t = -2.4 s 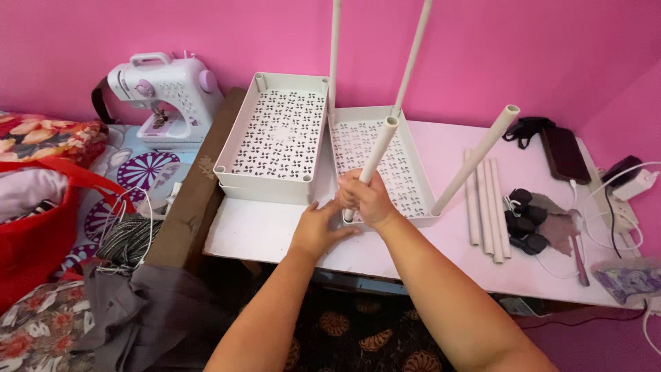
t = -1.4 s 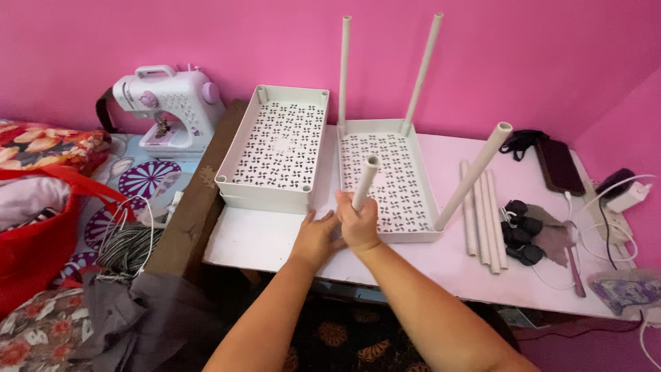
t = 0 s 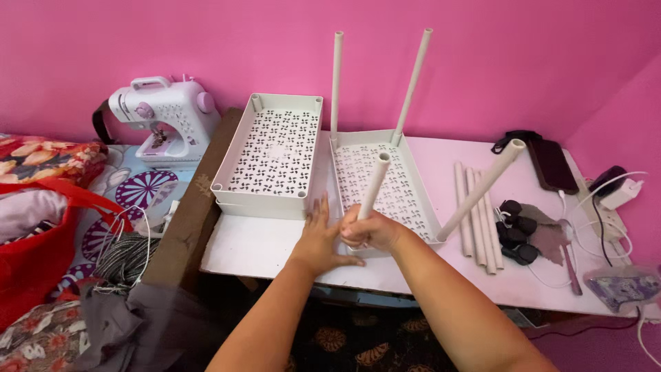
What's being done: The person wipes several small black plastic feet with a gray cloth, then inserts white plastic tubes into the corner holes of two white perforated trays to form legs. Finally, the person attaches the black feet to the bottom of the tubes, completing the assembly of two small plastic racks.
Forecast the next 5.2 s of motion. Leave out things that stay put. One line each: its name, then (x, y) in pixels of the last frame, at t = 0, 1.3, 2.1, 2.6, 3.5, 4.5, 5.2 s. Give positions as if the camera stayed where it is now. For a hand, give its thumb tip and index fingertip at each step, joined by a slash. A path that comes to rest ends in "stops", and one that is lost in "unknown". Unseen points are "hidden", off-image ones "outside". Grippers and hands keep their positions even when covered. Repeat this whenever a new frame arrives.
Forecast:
white perforated tray with legs: (380, 190) (383, 178) (378, 177) (374, 176) (344, 175) (278, 161) (288, 159)
white perforated tray: (273, 149) (273, 149) (273, 149) (272, 157) (165, 159) (91, 195) (137, 197)
white plastic tube: (369, 198) (349, 173) (349, 173) (349, 173) (313, 137) (199, 133) (325, 140)
left hand: (363, 269)/(353, 210) (349, 232)/(344, 202) (323, 225)/(313, 201) (295, 212)/(273, 195) (214, 229)/(184, 219) (162, 265)/(122, 260) (206, 287)/(176, 286)
right hand: (348, 231)/(365, 236) (349, 211)/(365, 192) (400, 235)/(428, 211) (399, 234)/(416, 213) (366, 232)/(374, 217) (294, 217)/(305, 199) (280, 235)/(285, 223)

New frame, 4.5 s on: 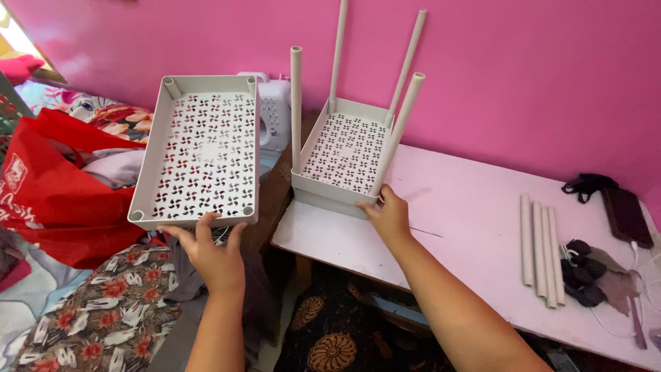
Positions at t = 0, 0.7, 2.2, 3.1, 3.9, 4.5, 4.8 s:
white perforated tray with legs: (346, 151) (360, 150) stops
white perforated tray: (203, 152) (239, 159) (518, 178) (465, 207) (465, 210) (475, 208) (495, 210)
white plastic tube: (296, 112) (412, 134) stops
white plastic tube: (538, 249) (538, 249) (538, 249) (538, 249) (541, 231) (546, 203) (495, 199)
left hand: (244, 223)/(216, 212) (277, 250)/(255, 243) (491, 273)/(473, 237) (407, 230)/(412, 208) (410, 230)/(416, 211) (427, 235)/(435, 223) (456, 277)/(451, 235)
right hand: (357, 205)/(369, 189) (345, 217)/(352, 206) (538, 249)/(550, 222) (505, 252)/(506, 238) (527, 263)/(541, 256) (502, 238)/(512, 218) (459, 232)/(466, 217)

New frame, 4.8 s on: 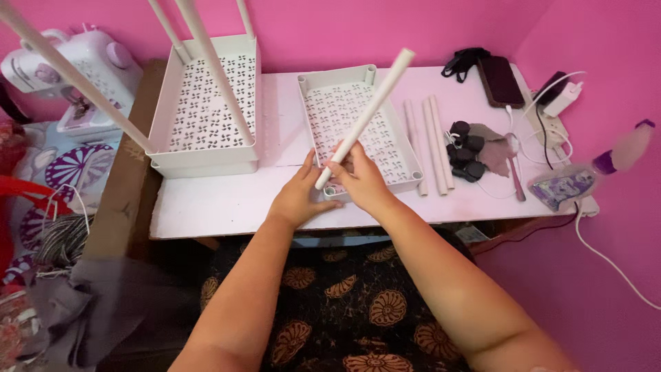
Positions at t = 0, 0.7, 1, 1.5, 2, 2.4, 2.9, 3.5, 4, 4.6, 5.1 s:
white perforated tray: (357, 131) (358, 128) (357, 130) (359, 131) (361, 132) (361, 134) (363, 135) (358, 132) (354, 127) (344, 125) (336, 130)
white plastic tube: (365, 120) (343, 130) (336, 137) (331, 138) (330, 136) (330, 139) (326, 136) (330, 138) (321, 128) (280, 116) (280, 116)
white plastic tube: (415, 148) (415, 148) (415, 148) (415, 148) (415, 148) (415, 148) (415, 148) (415, 148) (415, 148) (421, 146) (456, 105)
left hand: (342, 210)/(329, 171) (342, 208)/(333, 172) (340, 207)/(335, 165) (335, 205)/(333, 172) (338, 205)/(334, 172) (339, 205)/(332, 167) (340, 206)/(330, 173) (337, 205)/(333, 183) (335, 198)/(325, 166) (330, 194)/(336, 188) (325, 189)/(331, 180)
right hand: (331, 165)/(335, 148) (333, 176)/(328, 165) (332, 178)/(323, 166) (326, 181)/(324, 161) (328, 177)/(319, 151) (327, 171)/(323, 155) (312, 175)/(322, 171) (315, 156)/(327, 176) (319, 154)/(324, 150) (418, 169)/(428, 153) (416, 137)/(422, 128)

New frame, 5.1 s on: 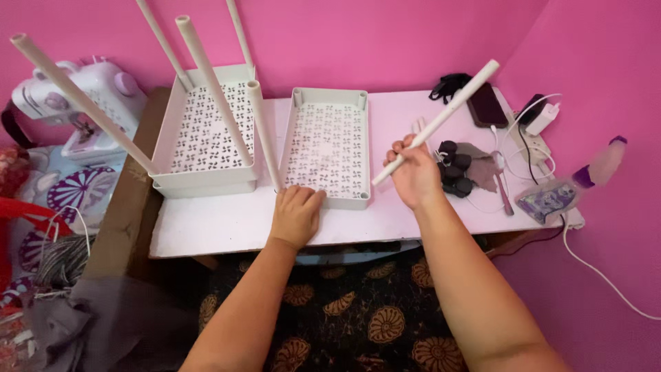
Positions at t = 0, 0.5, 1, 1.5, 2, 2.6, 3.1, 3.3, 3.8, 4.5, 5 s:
white perforated tray: (326, 148) (325, 149) (324, 150) (322, 150) (320, 148) (328, 149) (324, 151) (328, 150) (337, 148) (354, 146) (409, 132)
white plastic tube: (265, 137) (265, 137) (265, 137) (265, 137) (265, 137) (265, 137) (265, 137) (265, 137) (265, 137) (258, 146) (287, 108)
white plastic tube: (435, 123) (402, 138) (379, 148) (374, 152) (382, 145) (382, 150) (380, 154) (382, 151) (384, 156) (362, 181) (326, 161)
left hand: (317, 204)/(323, 195) (316, 205)/(322, 196) (354, 214)/(345, 203) (360, 215)/(348, 205) (360, 212)/(345, 207) (360, 216)/(348, 208) (358, 214)/(350, 208) (361, 215)/(350, 208) (362, 218)/(351, 210) (363, 226)/(354, 217) (361, 209)/(339, 178)
right hand: (402, 153)/(407, 145) (371, 162)/(381, 173) (353, 175)/(370, 186) (347, 172)/(366, 188) (360, 153)/(370, 172) (355, 181)/(374, 191) (355, 170)/(360, 187) (353, 181)/(365, 191) (358, 169)/(369, 190) (414, 143)/(421, 142) (433, 136)/(442, 133)

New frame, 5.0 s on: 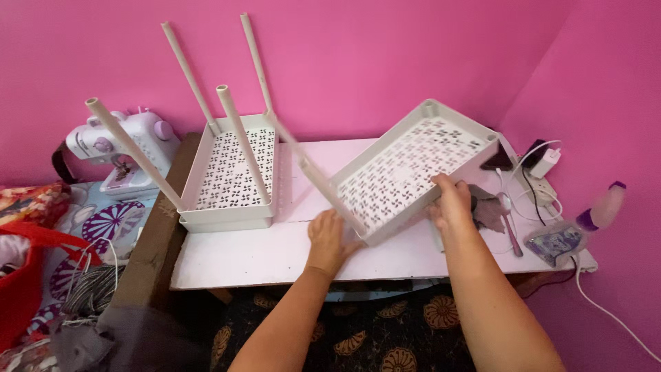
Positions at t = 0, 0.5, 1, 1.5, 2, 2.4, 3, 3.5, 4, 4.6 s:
white perforated tray: (411, 174) (405, 200) (370, 192) (362, 196) (356, 191) (353, 189) (351, 188) (352, 186) (354, 186) (356, 189)
white plastic tube: (299, 153) (344, 108) (351, 94) (358, 97) (358, 90) stops
white plastic tube: (334, 199) (293, 142) (287, 111) (293, 108) (293, 101) stops
white plastic tube: (421, 193) (421, 193) (421, 193) (421, 193) (420, 199) (421, 196) (402, 181) (363, 183) (329, 187) (318, 183)
left hand: (366, 246)/(345, 215) (360, 242)/(358, 215) (362, 254)/(349, 210) (366, 256)/(352, 226) (360, 245)/(339, 230) (360, 246)/(337, 234) (358, 251)/(336, 236) (357, 250)/(336, 235) (356, 249)/(351, 226) (358, 255)/(348, 214)
right hand: (435, 177)/(443, 175) (369, 223)/(401, 211) (353, 245)/(355, 214) (351, 276)/(350, 236) (424, 230)/(428, 224) (426, 223)/(430, 209) (388, 208)/(386, 198) (356, 223)/(355, 209) (348, 228)/(339, 214) (324, 217)/(347, 222)

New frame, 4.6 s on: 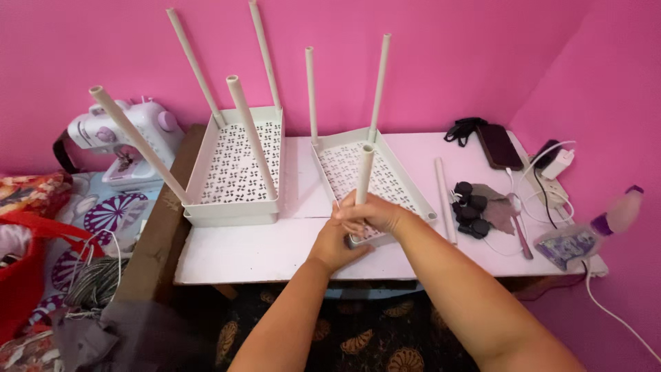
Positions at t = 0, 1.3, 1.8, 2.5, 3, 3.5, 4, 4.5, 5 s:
white perforated tray: (369, 186) (364, 182) (362, 182) (356, 178) (360, 179) (349, 181) stops
white plastic tube: (362, 191) (366, 182) (369, 182) (345, 184) stops
white plastic tube: (445, 200) (445, 200) (445, 200) (445, 200) (447, 199) (463, 167) (437, 174) (397, 180) (407, 192)
left hand: (371, 254)/(359, 211) (358, 254)/(358, 231) (358, 250)/(360, 225) (342, 237)/(330, 199) (362, 245)/(367, 237) (369, 238)/(360, 223) (365, 237)/(355, 226) (370, 240)/(355, 233) (372, 241)/(355, 236)
right hand: (337, 215)/(361, 220) (344, 218)/(357, 227) (344, 205)/(348, 222) (369, 203)/(373, 188) (437, 225)/(445, 207) (438, 189)/(439, 184) (400, 181)/(410, 201) (373, 203)/(391, 213) (385, 193)/(384, 212)

